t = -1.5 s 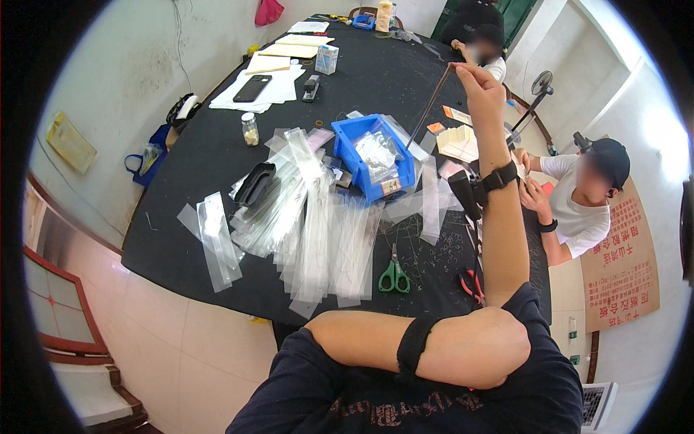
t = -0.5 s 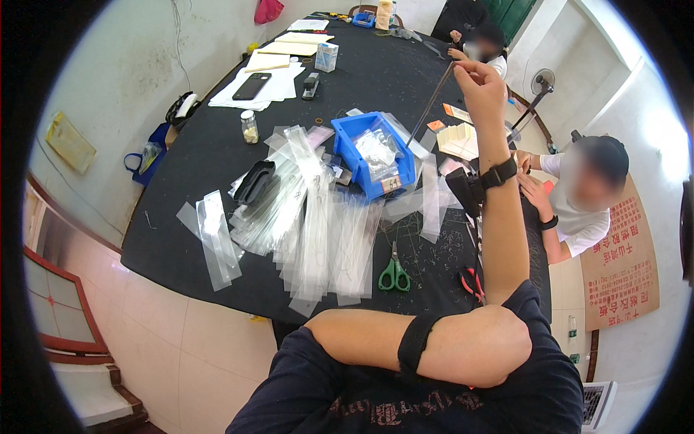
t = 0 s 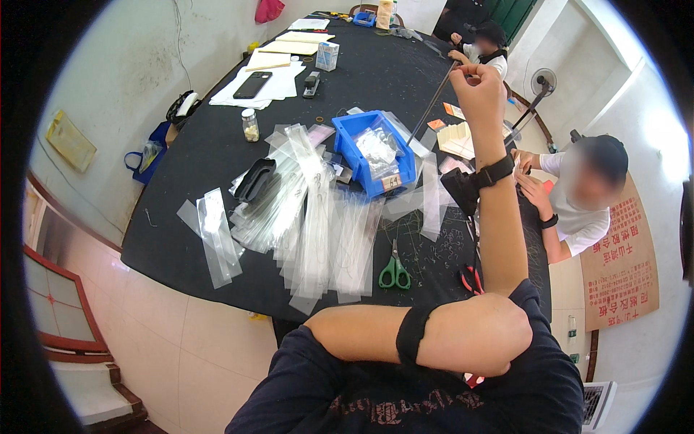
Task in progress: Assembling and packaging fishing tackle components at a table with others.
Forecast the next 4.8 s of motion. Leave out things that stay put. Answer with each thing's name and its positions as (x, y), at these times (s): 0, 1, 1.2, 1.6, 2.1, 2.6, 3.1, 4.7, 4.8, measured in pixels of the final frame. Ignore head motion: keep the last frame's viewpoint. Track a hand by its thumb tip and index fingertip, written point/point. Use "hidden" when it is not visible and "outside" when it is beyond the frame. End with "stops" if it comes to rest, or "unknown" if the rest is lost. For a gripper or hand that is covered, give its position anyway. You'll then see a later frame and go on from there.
thin fishing line with hooks: (453, 74) (450, 98) (452, 102) (443, 104) (444, 104) (443, 106) (446, 108) hidden hidden
narrow clear plastic sleeve: hidden hidden hidden (431, 209) (434, 203) (442, 196) (453, 186) (463, 55) (464, 55)
left hand: (501, 361)/(490, 345) (456, 172)/(452, 169) (447, 182)/(444, 182) (437, 183)/(433, 182) (440, 186)/(436, 185) (442, 187)/(440, 186) (439, 199)/(448, 178) (447, 192)/(428, 179) (447, 192)/(428, 180)
right hand: (455, 72)/(460, 72) (453, 129)/(447, 127) (455, 130)/(449, 127) (433, 193)/(449, 198) (431, 214)/(445, 209) (428, 206)/(444, 199) (463, 174)/(461, 185) (468, 45)/(472, 55) (467, 45)/(472, 55)

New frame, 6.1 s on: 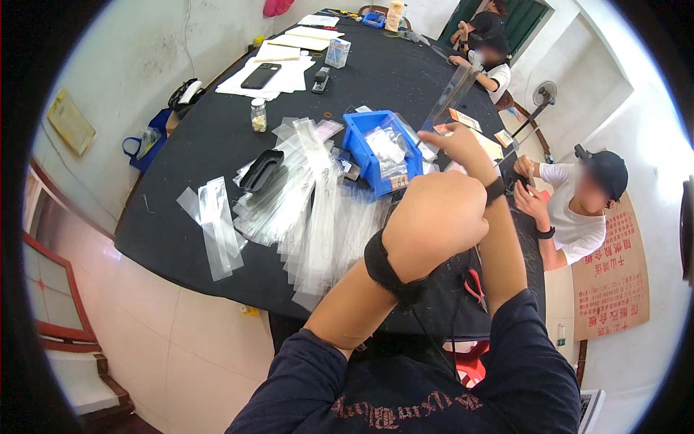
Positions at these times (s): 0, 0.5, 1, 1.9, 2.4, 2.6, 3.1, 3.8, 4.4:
left hand: (477, 218)/(460, 212) (501, 250)/(481, 238) (515, 291)/(506, 282) (498, 341)/(502, 334) (483, 378)/(483, 373) (482, 375)/(482, 370) (478, 369)/(479, 364) (519, 278)/(512, 265) (521, 281)/(508, 277)
right hand: (428, 135)/(444, 129) (472, 65)/(475, 69) (551, 43)/(563, 46) (365, 270)/(354, 250) (528, 306)/(530, 301) (522, 305)/(526, 299) (517, 296)/(521, 294) (526, 286)/(518, 284) (520, 280)/(516, 282)

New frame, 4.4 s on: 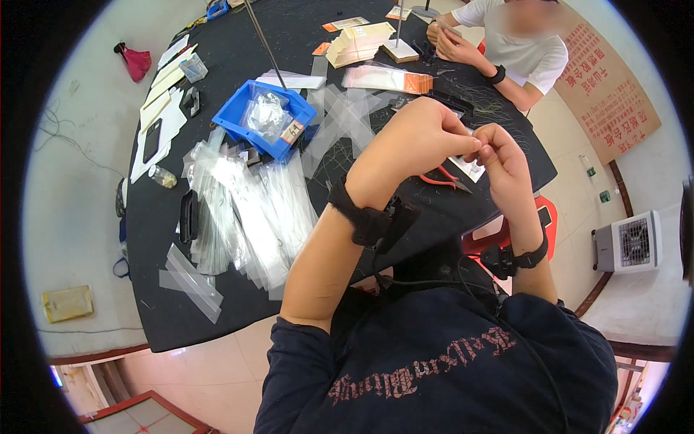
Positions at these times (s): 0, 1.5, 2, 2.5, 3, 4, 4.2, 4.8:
left hand: (475, 148)/(460, 150) (468, 236)/(430, 231) (473, 236)/(421, 223) (467, 238)/(422, 223) (467, 238)/(422, 225) unknown
right hand: (480, 145)/(475, 149) outside outside outside/(261, 3) outside/(260, 2) outside/(266, 2) outside/(271, 6) outside/(266, 10)

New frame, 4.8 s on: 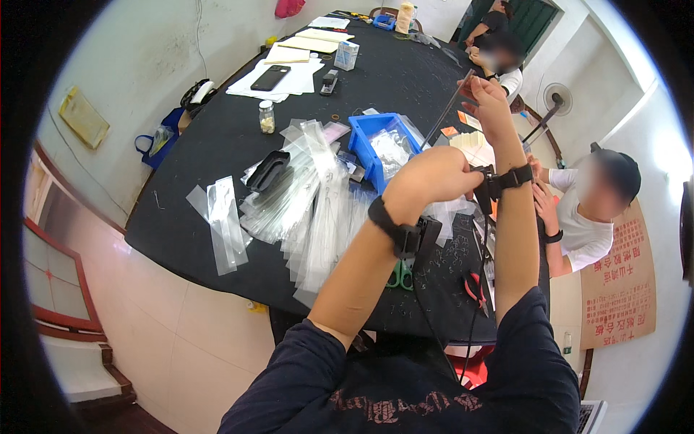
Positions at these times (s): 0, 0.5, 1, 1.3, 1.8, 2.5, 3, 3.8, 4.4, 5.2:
thin fishing line with hooks: hidden (457, 116) (459, 120) (464, 115) (471, 126) (469, 128) (462, 135) (447, 145) hidden hidden
narrow clear plastic sleeve: hidden hidden hidden hidden hidden hidden hidden hidden (433, 193) (446, 176)
left hand: (483, 185)/(467, 188) (457, 136)/(445, 118) (458, 136)/(454, 137) (460, 124)/(460, 123) (469, 131)/(470, 135) (458, 129)/(461, 133) (451, 135)/(454, 143) (441, 145)/(431, 149) (433, 144)/(424, 153) (438, 141)/(443, 148)
right hand: (473, 75)/(460, 81) (474, 91)/(463, 94) (472, 99)/(464, 100) (473, 106)/(467, 107) (479, 115)/(472, 117) (482, 122)/(478, 121) (477, 133)/(471, 126) (468, 149)/(461, 142) (434, 201)/(450, 195) (448, 177)/(444, 164)

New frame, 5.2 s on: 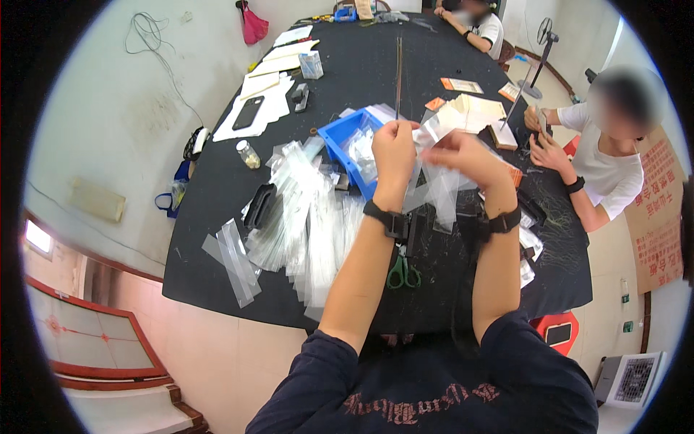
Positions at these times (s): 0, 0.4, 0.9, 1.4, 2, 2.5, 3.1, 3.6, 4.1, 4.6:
narrow clear plastic sleeve: (425, 158) (422, 182) (477, 82) (425, 36) (417, 27) (412, 26) (399, 18) (440, 16) (432, 32) (430, 34)
left hand: (408, 123)/(418, 128) (409, 125)/(422, 129) (421, 128)/(431, 138) (405, 123)/(418, 130) stops
right hand: (424, 161)/(422, 146) (415, 188)/(414, 188) (481, 74)/(474, 82) (433, 17)/(418, 26) (421, 15)/(413, 30) (410, 10)/(401, 20) (398, 2)/(389, 10) (444, 8)/(440, 14) (435, 21)/(428, 31) (434, 23)/(428, 34)

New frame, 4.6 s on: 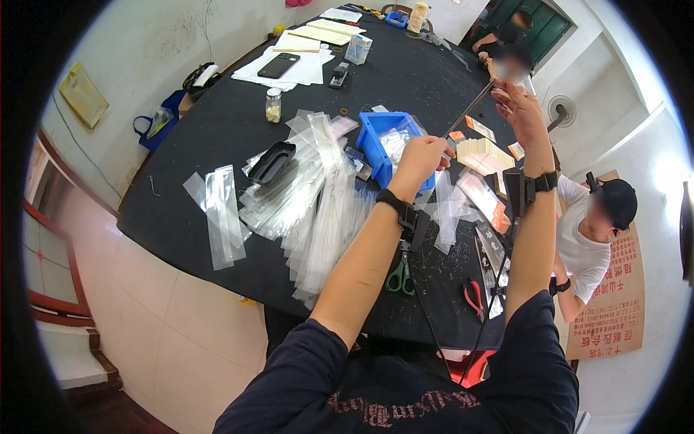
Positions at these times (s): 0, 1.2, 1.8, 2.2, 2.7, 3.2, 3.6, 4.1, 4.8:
narrow clear plastic sleeve: (501, 84) (500, 80) (499, 80) (498, 80) (498, 81) (498, 82) (497, 82) (467, 106) (461, 112)
right hand: (511, 78)/(497, 82) (512, 77)/(499, 73) (506, 77)/(497, 76) (508, 74)/(496, 78) (510, 78)/(495, 82) (510, 79)/(495, 81) (506, 79)/(494, 77) (458, 120)/(455, 118) (488, 92)/(488, 83)

